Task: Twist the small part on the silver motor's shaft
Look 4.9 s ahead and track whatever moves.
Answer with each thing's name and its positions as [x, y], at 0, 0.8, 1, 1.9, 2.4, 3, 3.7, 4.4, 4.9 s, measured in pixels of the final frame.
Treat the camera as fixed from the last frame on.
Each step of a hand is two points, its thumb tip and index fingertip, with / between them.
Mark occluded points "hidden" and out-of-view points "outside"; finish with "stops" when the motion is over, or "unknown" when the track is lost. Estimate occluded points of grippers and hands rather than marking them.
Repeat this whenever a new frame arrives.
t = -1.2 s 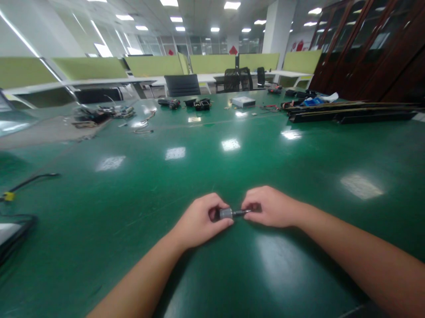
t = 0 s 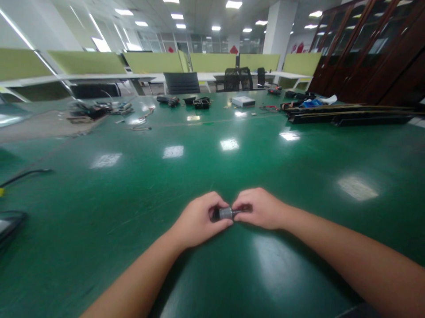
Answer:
small dark coil spring: [244, 209] [246, 211] [246, 211] [248, 211] [253, 208] [258, 207] [259, 205] [245, 210] [246, 210]
right hand: [238, 218]/[234, 214] [239, 219]/[234, 216] [239, 219]/[234, 216] [242, 218]/[236, 217] [247, 216]/[243, 214] [254, 214]/[249, 213] [258, 213]/[254, 210] [239, 218]/[235, 214] [242, 218]/[235, 214]

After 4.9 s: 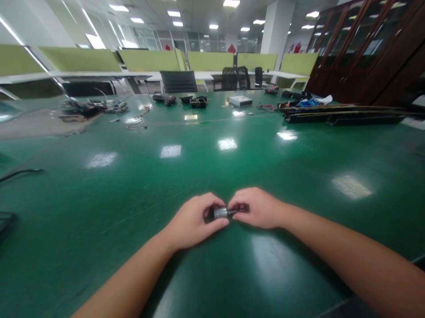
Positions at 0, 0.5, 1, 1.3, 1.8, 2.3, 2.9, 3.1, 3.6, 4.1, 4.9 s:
small dark coil spring: [240, 209] [241, 210] [242, 210] [242, 210] [242, 210] [244, 210] [250, 206] [253, 204] [253, 204] [241, 210] [241, 210]
right hand: [236, 217]/[229, 213] [235, 218]/[230, 215] [234, 221]/[230, 216] [235, 219]/[231, 216] [236, 218]/[233, 216] [239, 217]/[236, 215] [246, 215]/[242, 213] [252, 212]/[248, 211] [249, 214]/[246, 211] [232, 221]/[228, 217] [235, 217]/[229, 215]

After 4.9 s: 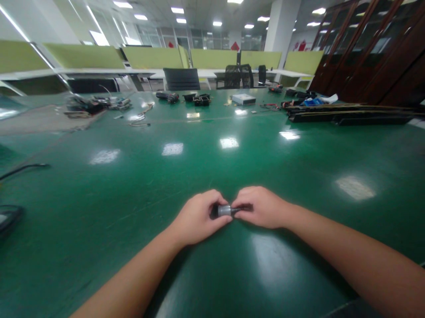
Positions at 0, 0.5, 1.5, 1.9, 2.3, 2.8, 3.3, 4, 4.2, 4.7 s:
small dark coil spring: [244, 208] [245, 209] [257, 202] [253, 203] [241, 206] [242, 209] [244, 208] [248, 207] [250, 207] [256, 204]
right hand: [237, 215]/[232, 213] [239, 215]/[234, 213] [255, 209]/[251, 208] [244, 213]/[241, 211] [233, 214]/[229, 211] [235, 217]/[231, 214] [238, 214]/[232, 213] [241, 216]/[238, 213] [244, 216]/[241, 213] [253, 214]/[251, 211]

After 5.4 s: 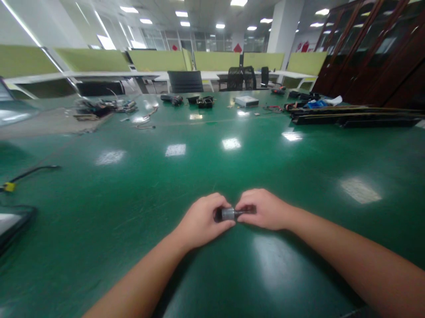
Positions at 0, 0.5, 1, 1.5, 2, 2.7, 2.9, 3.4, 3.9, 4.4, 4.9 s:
small dark coil spring: [248, 210] [248, 211] [247, 211] [248, 211] [255, 211] [262, 206] [262, 206] [247, 212] stops
right hand: [242, 220]/[238, 216] [241, 218]/[235, 216] [240, 220]/[236, 217] [242, 219]/[238, 217] [249, 218]/[247, 216] [262, 216]/[258, 213] [259, 218]/[255, 214] [240, 220]/[236, 216] [243, 220]/[237, 216] stops

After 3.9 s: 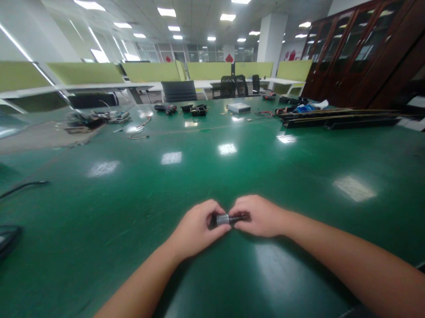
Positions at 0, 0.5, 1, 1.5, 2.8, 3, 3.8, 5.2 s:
small dark coil spring: [242, 217] [243, 217] [242, 218] [243, 218] [249, 214] [243, 219] [243, 218] [256, 212]
right hand: [237, 226]/[231, 223] [237, 226]/[232, 222] [237, 225]/[234, 223] [238, 226]/[235, 223] [242, 225]/[239, 222] [238, 228]/[232, 224] [237, 227]/[233, 223] [254, 222]/[250, 219]

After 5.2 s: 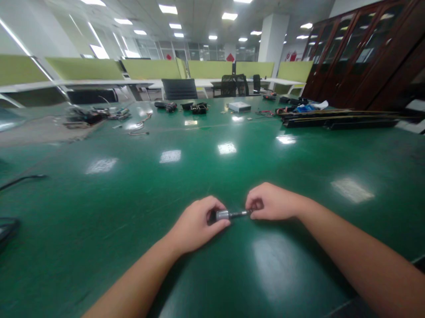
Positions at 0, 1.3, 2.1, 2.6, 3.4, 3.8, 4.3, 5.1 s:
small dark coil spring: [255, 208] [244, 212] [247, 212] [253, 208] [254, 206] [242, 209] stops
right hand: [253, 217]/[249, 214] [237, 220]/[232, 218] [242, 219]/[236, 217] [250, 215]/[247, 214] [249, 215]/[246, 212] [232, 219]/[230, 215] stops

